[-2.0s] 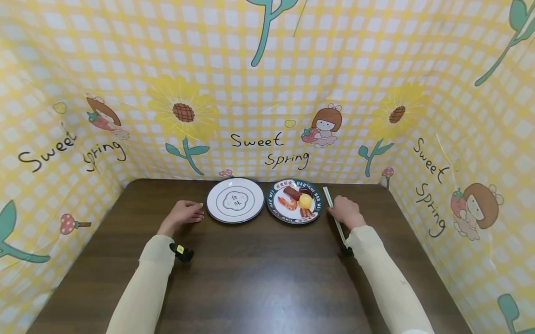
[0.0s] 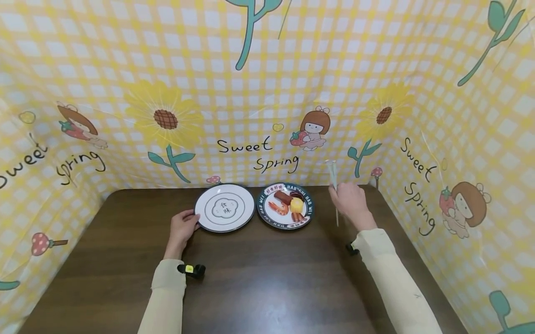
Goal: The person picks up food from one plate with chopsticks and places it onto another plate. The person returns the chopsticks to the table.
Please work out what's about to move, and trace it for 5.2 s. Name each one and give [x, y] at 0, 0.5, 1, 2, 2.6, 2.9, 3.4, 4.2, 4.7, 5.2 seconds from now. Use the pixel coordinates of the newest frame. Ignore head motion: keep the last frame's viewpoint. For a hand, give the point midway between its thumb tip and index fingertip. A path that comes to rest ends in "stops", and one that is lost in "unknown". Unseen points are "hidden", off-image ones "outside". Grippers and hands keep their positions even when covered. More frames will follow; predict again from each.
pale green chopsticks: [334, 188] [335, 192] [328, 201] [306, 210] [298, 215] [296, 212] [296, 214] [300, 213] [300, 217] [297, 218]
orange shrimp: [278, 209] [278, 209] [278, 209] [278, 209] [278, 209] [278, 209] [279, 205] [277, 202] [275, 200] [273, 198]
right hand: [325, 192] [316, 191] [302, 194] [288, 212] [280, 214] stops

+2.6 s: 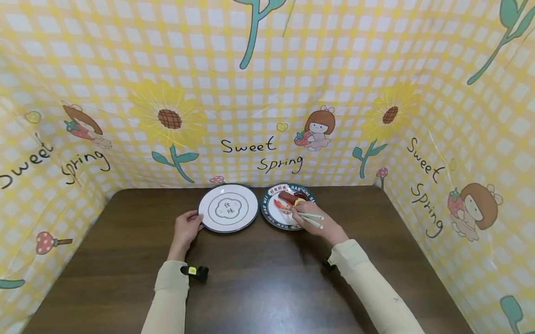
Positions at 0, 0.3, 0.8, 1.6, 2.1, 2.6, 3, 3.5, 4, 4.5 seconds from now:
pale green chopsticks: [303, 216] [300, 212] [300, 214] [304, 214] [304, 217] [301, 219] [298, 220] [294, 221] [290, 223] [284, 223]
orange shrimp: [283, 208] [283, 208] [283, 205] [281, 203] [279, 200] [276, 199] [274, 199] [269, 200] [265, 199] [259, 200]
right hand: [284, 215] [283, 213] [285, 214] [286, 212] [284, 214] [283, 213] [280, 214] [273, 212] [268, 211] [264, 212]

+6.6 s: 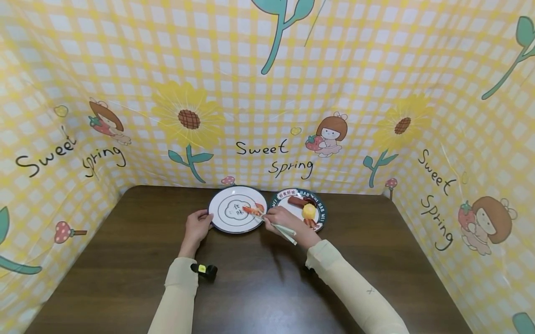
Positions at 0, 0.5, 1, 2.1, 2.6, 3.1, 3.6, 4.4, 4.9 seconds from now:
pale green chopsticks: [274, 226] [277, 224] [288, 221] [314, 217] [313, 213] [312, 207] [313, 205] [313, 207] [307, 211]
right hand: [257, 221] [257, 218] [267, 215] [296, 214] [297, 210] [299, 207] [296, 207] stops

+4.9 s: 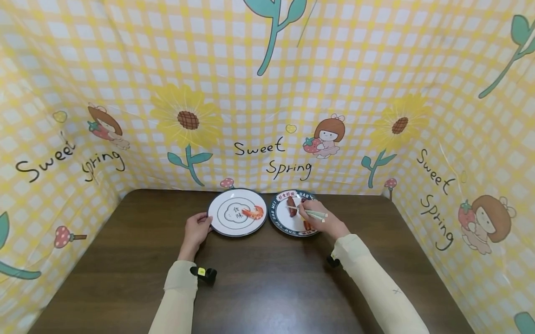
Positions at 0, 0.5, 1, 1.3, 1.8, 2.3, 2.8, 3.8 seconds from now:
pale green chopsticks: [306, 212] [304, 220] [302, 224] [301, 224] [298, 225] [294, 225] [291, 227] [277, 231]
brown meat piece: [292, 207] [289, 205] [284, 203] [281, 203] [277, 202] [273, 202] [270, 204] [256, 211]
right hand: [292, 211] [289, 214] [283, 212] [281, 211] [277, 212] [274, 213] [270, 215] [257, 220]

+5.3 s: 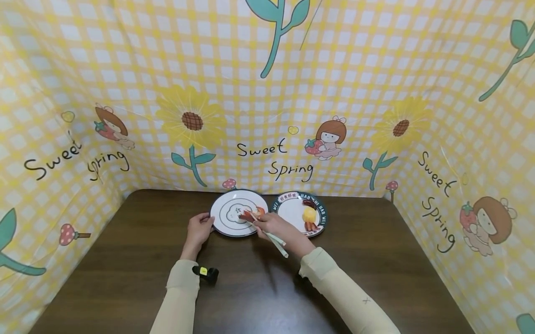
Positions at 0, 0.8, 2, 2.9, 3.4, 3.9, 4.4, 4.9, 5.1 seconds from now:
pale green chopsticks: [267, 235] [273, 234] [307, 220] [335, 211] [334, 210] [330, 208] [327, 208] [326, 205] [324, 204]
right hand: [247, 226] [252, 228] [280, 212] [316, 209] [314, 207] [311, 205] stops

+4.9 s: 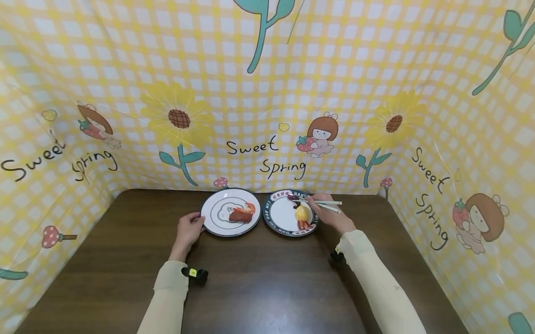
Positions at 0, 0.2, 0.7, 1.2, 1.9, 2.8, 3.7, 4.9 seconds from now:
pale green chopsticks: [318, 203] [317, 202] [317, 208] [315, 212] [311, 215] [298, 218] [288, 224] [269, 234]
dark red curved food piece: [294, 199] [293, 199] [294, 195] [291, 193] [286, 194] [271, 196] [258, 202] [236, 218]
right hand: [300, 204] [299, 203] [296, 206] [293, 204] [287, 204] [274, 206] [263, 212] [245, 225]

